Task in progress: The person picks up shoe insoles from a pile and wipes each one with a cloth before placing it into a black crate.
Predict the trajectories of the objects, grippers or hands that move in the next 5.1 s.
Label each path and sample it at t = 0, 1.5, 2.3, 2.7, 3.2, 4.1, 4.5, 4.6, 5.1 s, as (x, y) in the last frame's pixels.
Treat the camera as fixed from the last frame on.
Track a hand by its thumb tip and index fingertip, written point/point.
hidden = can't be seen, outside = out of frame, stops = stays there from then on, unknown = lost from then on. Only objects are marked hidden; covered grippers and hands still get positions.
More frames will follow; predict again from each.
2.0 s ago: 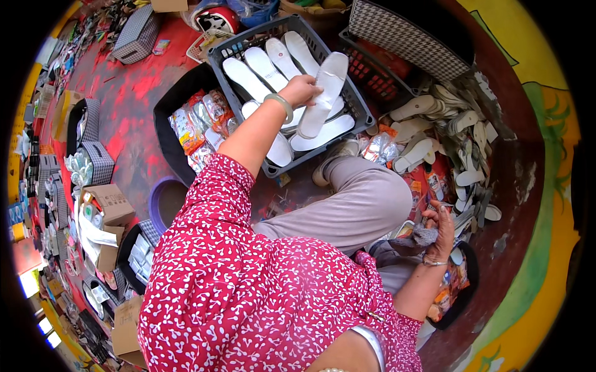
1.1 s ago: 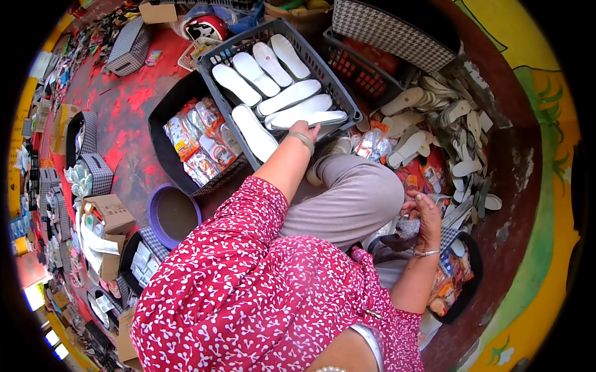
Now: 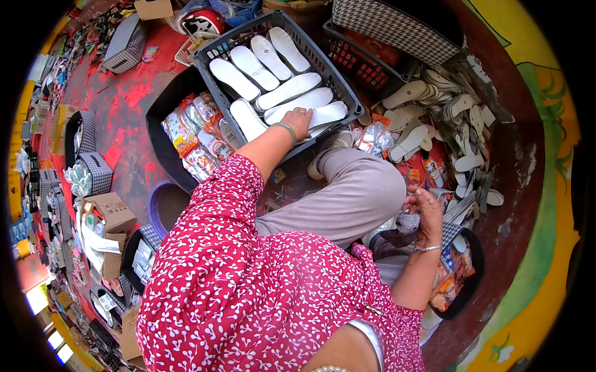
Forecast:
white insole: (317, 116) (316, 124) (306, 102) (309, 101) (302, 103) stops
left hand: (308, 134)/(310, 112) (302, 134)/(300, 118) (295, 105)/(294, 97) (301, 109)/(305, 105) (306, 136)/(311, 132) (295, 144)/(294, 125) (285, 139)/(280, 130) (285, 142)/(281, 132) (286, 145)/(285, 135)
right hand: (417, 191)/(409, 189) (412, 190)/(405, 188) (412, 190)/(404, 189) (410, 189)/(403, 188) (409, 189)/(402, 188) (408, 189)/(400, 187) stops

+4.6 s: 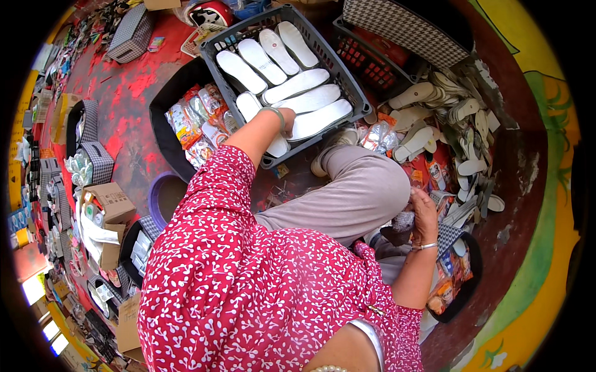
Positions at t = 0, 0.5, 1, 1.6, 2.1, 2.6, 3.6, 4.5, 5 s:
grey cloth: (402, 221) (401, 219) (399, 219) (401, 244) (414, 251) (428, 259) (422, 263) (479, 252) (466, 243)
pair of white insoles with green backs: (413, 143) (413, 143) (413, 143) (413, 143) (413, 143) (412, 143) (405, 143) (479, 172) (480, 178)
left hand: (290, 137)/(286, 127) (291, 141)/(290, 131) (333, 119)/(335, 116) (327, 120)/(330, 115) (417, 112)/(410, 104) (403, 144)/(396, 136) (403, 149)/(404, 143) (474, 156)/(481, 153) (478, 156)/(486, 151)
right hand: (412, 190)/(405, 190) (409, 189)/(402, 187) (409, 192)/(402, 190) (410, 214)/(403, 209) (403, 251)/(405, 244) (431, 243)/(432, 235) (440, 240)/(436, 233) (501, 251)/(499, 237) (492, 231)/(490, 221)

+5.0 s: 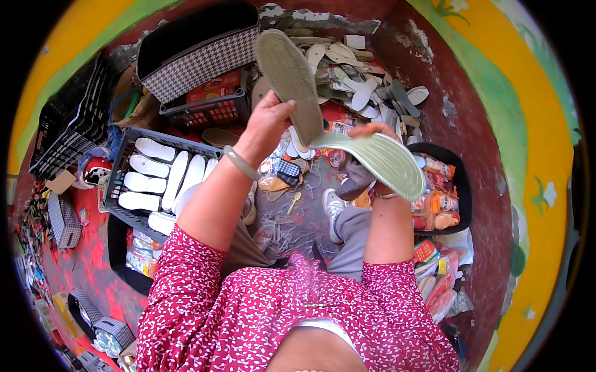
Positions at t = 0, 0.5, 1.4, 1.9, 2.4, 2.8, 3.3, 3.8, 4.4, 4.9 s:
grey cloth: (358, 179) (342, 172) (371, 173) (383, 173) (382, 170) (372, 168) (377, 190) (371, 187) (368, 183) (367, 193)
pair of white insoles with green backs: (315, 116) (331, 123) (321, 163) (347, 146) (360, 146) (354, 149) (166, 136) (126, 194) (192, 180) (194, 180)
left hand: (295, 104)/(304, 88) (323, 134)/(335, 120) (330, 158)/(328, 158) (326, 142)/(329, 158) (333, 159)/(333, 159) (326, 166)/(322, 153) (170, 147)/(174, 140) (129, 197)/(130, 192) (187, 189)/(189, 184) (188, 187)/(188, 183)
right hand: (373, 142)/(365, 135) (343, 134)/(338, 133) (369, 139)/(364, 139) (407, 128)/(400, 126) (405, 128)/(400, 123) (399, 123)/(390, 120) (413, 151)/(399, 147) (398, 144)/(388, 145) (389, 142)/(379, 144) (379, 149)/(369, 152)

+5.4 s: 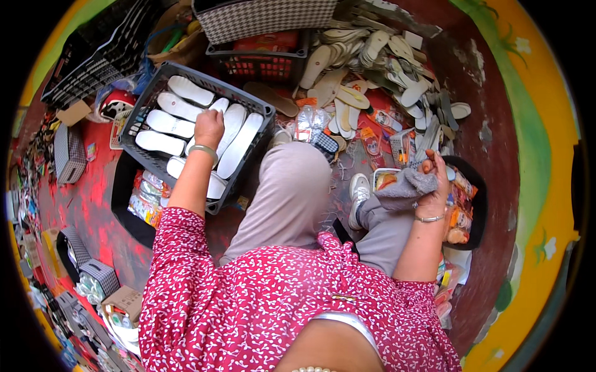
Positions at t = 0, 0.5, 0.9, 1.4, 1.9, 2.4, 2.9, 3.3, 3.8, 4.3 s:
grey cloth: (406, 187) (419, 190) (430, 207) (434, 211) (428, 209) (427, 209) (422, 204) (400, 181) (396, 184) (389, 182)
stack of white insoles: (346, 116) (346, 116) (346, 116) (346, 116) (349, 118) (355, 111) (344, 138) (313, 100) (364, 88) (403, 111)
small yellow insole: hidden hidden hidden hidden hidden (354, 112) (339, 146) (318, 119) (346, 166) (346, 166)
small pale blue insole: hidden hidden hidden hidden hidden hidden (404, 149) (385, 182) stops
left hand: (222, 111)/(218, 117) (342, 95)/(338, 93) (318, 130)/(317, 128) (321, 131)/(316, 130) (339, 126)/(339, 125) (351, 123)/(343, 115) (328, 154)/(329, 145) (294, 121)/(298, 113) (342, 105)/(348, 92) (365, 125)/(371, 115)
right hand: (438, 153)/(427, 151) (459, 164)/(447, 161) (464, 182)/(455, 176) (465, 187)/(458, 182) (459, 187)/(453, 183) (458, 184)/(450, 180) (454, 174)/(444, 171) (434, 145)/(426, 141) (417, 139)/(407, 138) (392, 142)/(389, 134)

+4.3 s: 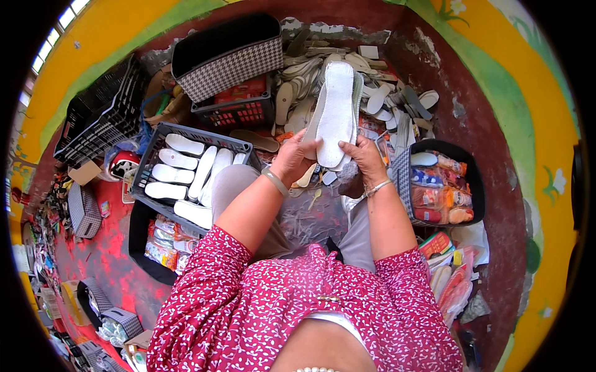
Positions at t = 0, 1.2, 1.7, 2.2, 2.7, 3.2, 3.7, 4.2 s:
grey cloth: (351, 179) (369, 189) (348, 196) (341, 200) (334, 204) (349, 201) (344, 199) (339, 196)
stack of white insoles: (336, 113) (371, 122) (309, 142) (308, 138) (307, 139) (312, 142) (316, 144) (317, 151)
left hand: (315, 136)/(321, 128) (292, 120)/(293, 113) (290, 116)/(318, 115) (299, 121)/(319, 125) (302, 122)/(321, 127) (310, 126)/(322, 124) (299, 121)/(315, 125) (299, 124)/(324, 127)
right hand: (342, 143)/(340, 138) (376, 150)/(367, 142) (331, 165)/(325, 159) (315, 177)/(321, 157) (318, 178)/(333, 143) (326, 167)/(335, 142) (345, 159)/(349, 160) (323, 168)/(329, 156)

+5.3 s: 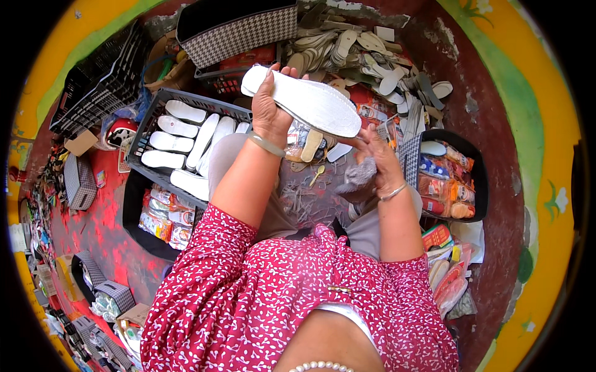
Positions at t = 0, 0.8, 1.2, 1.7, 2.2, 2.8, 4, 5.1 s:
grey cloth: (359, 179) (343, 174) (352, 178) (352, 179) (351, 180) (360, 181) (380, 167) (379, 112)
stack of white insoles: (303, 100) (307, 103) (309, 104) (307, 108) (315, 105) (316, 110) (341, 139) (338, 148)
left hand: (272, 72)/(280, 68) (306, 83)/(313, 76) (315, 87)/(319, 84) (310, 85)/(320, 94) (276, 74)/(290, 75) (257, 69)/(275, 68) (349, 129)/(349, 125) (352, 121)/(357, 120)
right hand: (367, 125)/(352, 128) (355, 130)/(351, 121) (334, 149)/(353, 121) (327, 157)/(337, 126) (347, 140)/(348, 127) (366, 133)/(350, 132) (402, 126)/(387, 123) (378, 115)/(381, 101)

